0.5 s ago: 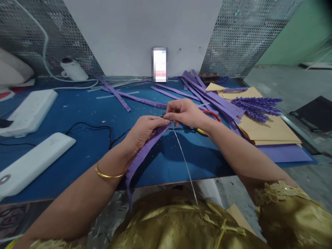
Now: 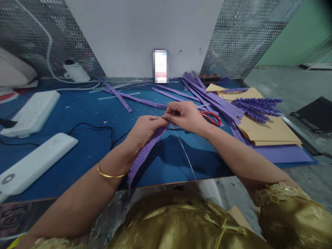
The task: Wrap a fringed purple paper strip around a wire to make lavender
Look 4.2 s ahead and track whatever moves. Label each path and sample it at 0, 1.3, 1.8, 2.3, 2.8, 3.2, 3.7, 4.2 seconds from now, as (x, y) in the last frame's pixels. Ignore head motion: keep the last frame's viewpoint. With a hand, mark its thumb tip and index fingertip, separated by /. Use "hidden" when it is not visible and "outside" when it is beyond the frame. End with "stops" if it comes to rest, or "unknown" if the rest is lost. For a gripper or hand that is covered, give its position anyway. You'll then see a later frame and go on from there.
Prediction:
thin metal wire: (187, 158) (196, 154) (189, 152) (187, 164) (188, 162) (185, 158) (181, 161) (183, 162)
left hand: (168, 123)/(163, 129) (171, 118)/(168, 120) (173, 117)/(171, 121) (175, 118)/(172, 120) (172, 120)/(170, 125) (173, 121)/(170, 125) (173, 122)/(171, 124) (171, 123)/(168, 127)
right hand: (163, 116)/(169, 120) (166, 113)/(163, 111) (168, 113)/(165, 113) (167, 113)/(168, 115) (170, 111)/(171, 115) (166, 116)/(173, 119) (162, 116)/(170, 119) (160, 116)/(168, 121)

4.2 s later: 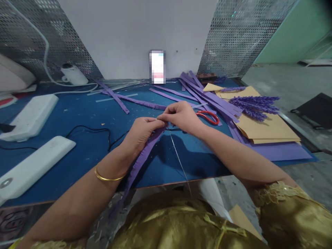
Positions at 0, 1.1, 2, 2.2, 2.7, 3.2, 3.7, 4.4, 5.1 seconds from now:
fringed purple paper strip: (141, 159) (143, 157) (144, 156) (144, 158) (145, 158) (141, 160) (143, 159) (148, 156) (144, 158)
thin metal wire: (180, 162) (184, 159) (182, 164) (180, 164) (180, 160) (182, 154) (194, 161) (191, 137) (187, 150)
left hand: (167, 124)/(164, 128) (167, 121)/(167, 125) (168, 124)/(167, 127) (170, 124)/(169, 125) (168, 124)/(167, 126) (168, 119)/(167, 120) (169, 116)/(167, 117) (157, 105)/(156, 109) (164, 111)/(162, 115)
right hand: (156, 117)/(165, 122) (161, 113)/(165, 115) (158, 118)/(171, 119) (156, 118)/(170, 119) (154, 117)/(167, 119) (164, 114)/(158, 113) (161, 107)/(159, 110) (160, 119)/(162, 122) (160, 114)/(155, 111)

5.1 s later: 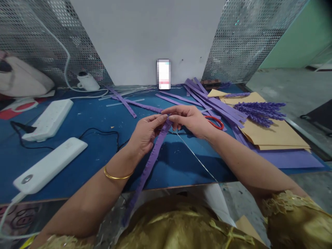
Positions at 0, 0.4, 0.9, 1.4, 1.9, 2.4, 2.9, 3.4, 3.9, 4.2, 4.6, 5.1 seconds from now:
fringed purple paper strip: (152, 160) (150, 162) (149, 161) (147, 162) (150, 159) (151, 159) (149, 164) (150, 160) (150, 153) (149, 154) (149, 153) (146, 156)
thin metal wire: (193, 154) (188, 154) (184, 156) (185, 157) (181, 162) (170, 166) (168, 166) (170, 158) (187, 150) (186, 148) (185, 139) (185, 136)
left hand: (171, 115)/(169, 120) (172, 114)/(167, 120) (172, 115)/(172, 121) (178, 125)/(176, 129) (178, 129)/(174, 134) (174, 127)/(173, 131) (175, 130)/(173, 130) (169, 119)/(165, 120) (165, 110)/(163, 115) (168, 114)/(161, 117) (165, 110)/(161, 110) (160, 105)/(157, 108)
right hand: (168, 119)/(163, 115) (168, 120)/(163, 116) (171, 119)/(172, 118) (175, 122)/(174, 121) (174, 127)/(176, 126) (171, 124)/(178, 124) (169, 123)/(175, 125) (169, 113)/(172, 115) (167, 123)/(167, 127) (169, 126)/(165, 129) (169, 125)/(164, 128) (165, 125)/(164, 129)

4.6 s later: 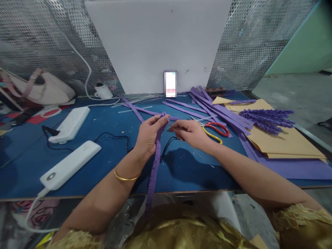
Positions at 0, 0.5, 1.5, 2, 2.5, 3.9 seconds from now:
fringed purple paper strip: (157, 156) (155, 159) (156, 158) (153, 158) (155, 157) (157, 144)
thin metal wire: (191, 145) (191, 141) (194, 143) (196, 144) (197, 144) (181, 115)
blue hot glue gun: hidden hidden hidden hidden (193, 130) (207, 102)
left hand: (172, 117)/(169, 117) (168, 113)/(165, 115) (172, 116)/(171, 119) (175, 120)/(173, 123) (170, 120)/(172, 122) (162, 105)/(163, 108)
right hand: (176, 131)/(171, 133) (172, 131)/(171, 135) (173, 129)/(172, 133) (175, 130)/(175, 134) (184, 125)/(198, 131) (208, 100)/(205, 100)

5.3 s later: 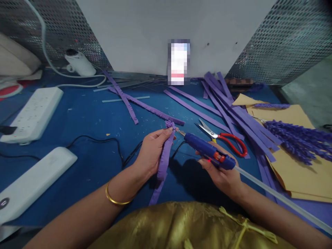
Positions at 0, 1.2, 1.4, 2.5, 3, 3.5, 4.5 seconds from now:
thin metal wire: (182, 133) hidden hidden (182, 135) (182, 135) (183, 135) (187, 139)
blue hot glue gun: (209, 150) (206, 152) (206, 152) (207, 153) (207, 154) (207, 155) (206, 158)
right hand: (198, 158)/(199, 155) (196, 159)/(199, 158) (196, 159)/(200, 158) (196, 159)/(202, 162) (196, 160)/(202, 162) (196, 162)/(202, 163) (195, 165)/(205, 166)

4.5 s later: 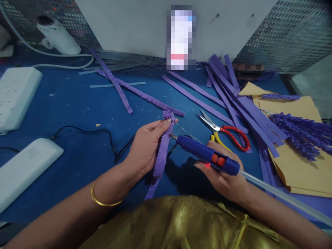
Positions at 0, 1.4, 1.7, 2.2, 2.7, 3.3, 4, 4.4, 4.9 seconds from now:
fringed purple paper strip: (162, 153) (156, 158) (153, 164) (94, 192) (156, 205) (158, 204) (154, 214) (154, 218) (155, 219)
thin metal wire: (187, 132) (198, 136) (203, 137) (187, 138) (221, 205) (223, 201) (222, 212) (230, 234) (228, 215)
blue hot glue gun: (207, 154) (259, 121) (235, 127) (209, 146) (196, 166) stops
left hand: (177, 119)/(177, 122) (172, 114)/(169, 120) (165, 110)/(167, 114) (129, 98)/(135, 102) (204, 158)/(200, 158) (200, 156)/(199, 159) (205, 169)/(202, 166) (206, 172)/(204, 177) (206, 174)/(204, 177)
right hand: (195, 161)/(205, 162) (247, 119)/(229, 125) (218, 120)/(218, 125) (203, 132)/(202, 136) (219, 140)/(204, 133) (202, 149)/(203, 150) (208, 163)/(200, 161) (213, 169)/(203, 166) (218, 176)/(199, 164)

